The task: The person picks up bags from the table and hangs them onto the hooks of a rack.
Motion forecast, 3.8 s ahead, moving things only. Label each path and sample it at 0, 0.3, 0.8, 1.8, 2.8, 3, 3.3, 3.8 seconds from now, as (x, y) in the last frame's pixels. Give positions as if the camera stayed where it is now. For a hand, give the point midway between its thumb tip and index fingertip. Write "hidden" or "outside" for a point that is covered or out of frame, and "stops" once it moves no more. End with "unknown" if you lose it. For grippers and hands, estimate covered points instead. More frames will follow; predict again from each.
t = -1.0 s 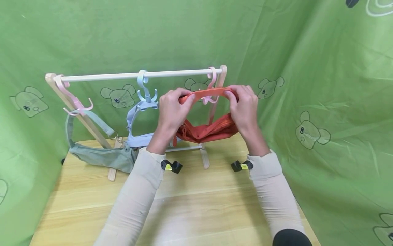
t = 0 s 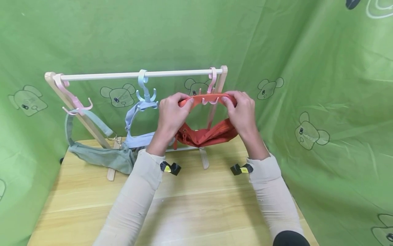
red-orange waist bag: (206, 136) (205, 137) (205, 140) (204, 143) (202, 145) stops
left hand: (201, 99) (201, 102) (202, 105) (202, 111) (196, 119) (194, 120) (192, 121) (188, 124)
right hand: (233, 96) (232, 98) (231, 101) (231, 109) (232, 115) (232, 117) (233, 119) (233, 120)

